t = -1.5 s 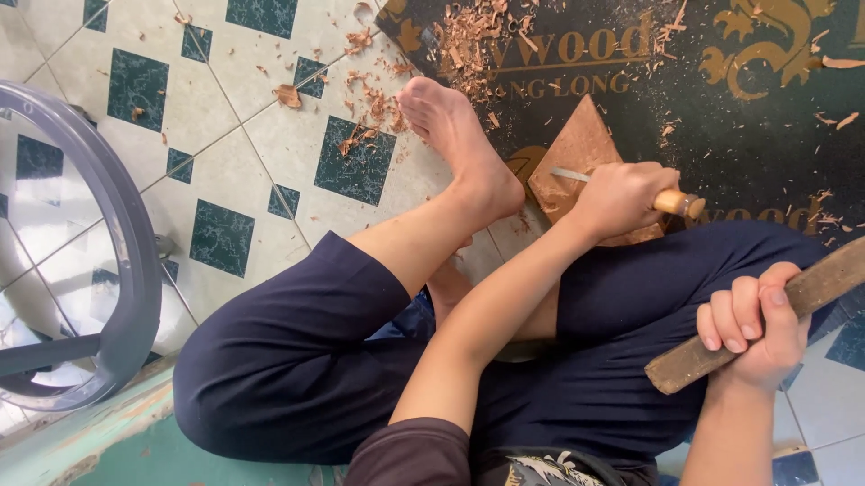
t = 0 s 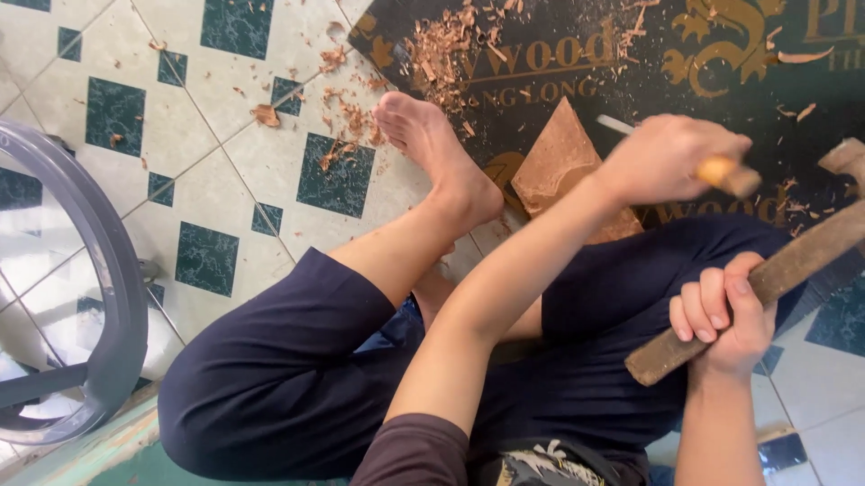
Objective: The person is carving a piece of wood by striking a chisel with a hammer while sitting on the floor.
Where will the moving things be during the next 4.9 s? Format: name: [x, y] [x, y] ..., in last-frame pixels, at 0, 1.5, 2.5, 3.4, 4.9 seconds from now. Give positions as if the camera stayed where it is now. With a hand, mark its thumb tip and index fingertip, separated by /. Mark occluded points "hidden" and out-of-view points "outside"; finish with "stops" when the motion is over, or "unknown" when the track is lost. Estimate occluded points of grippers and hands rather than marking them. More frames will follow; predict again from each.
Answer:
wood-handled chisel: [683, 155] [680, 122] [611, 145] [631, 153] [606, 153]
claw hammer with wooden handle: [770, 279] [795, 249] [790, 280] [694, 283] [698, 273]
left hand: [699, 167]/[714, 154] [705, 132]/[716, 116] [628, 164]/[635, 157] [654, 168]/[653, 165] [632, 167]/[626, 165]
right hand: [739, 278]/[740, 281] [742, 263]/[735, 279] [742, 291]/[739, 298] [668, 288]/[666, 290] [669, 278]/[674, 294]

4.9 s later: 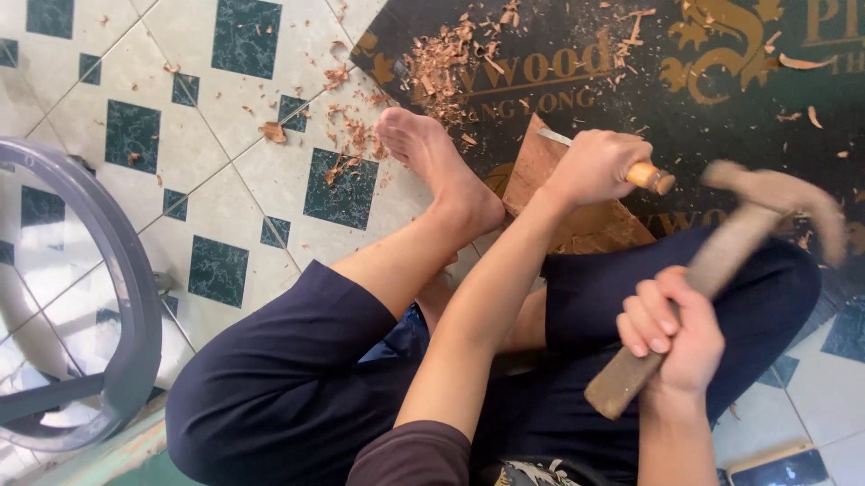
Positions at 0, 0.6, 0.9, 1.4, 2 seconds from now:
wood-handled chisel: [610, 161] [607, 161] [608, 162] [601, 160] [578, 147]
claw hammer with wooden handle: [703, 281] [719, 289] [707, 291] [665, 278] [677, 274]
left hand: [636, 174]/[630, 172] [631, 171]/[629, 167] [630, 171]/[631, 168] [626, 169]/[628, 165] [601, 159]/[604, 153]
right hand: [673, 286]/[678, 303] [690, 292]/[690, 306] [673, 295]/[676, 306] [656, 283]/[662, 294] [659, 286]/[662, 292]

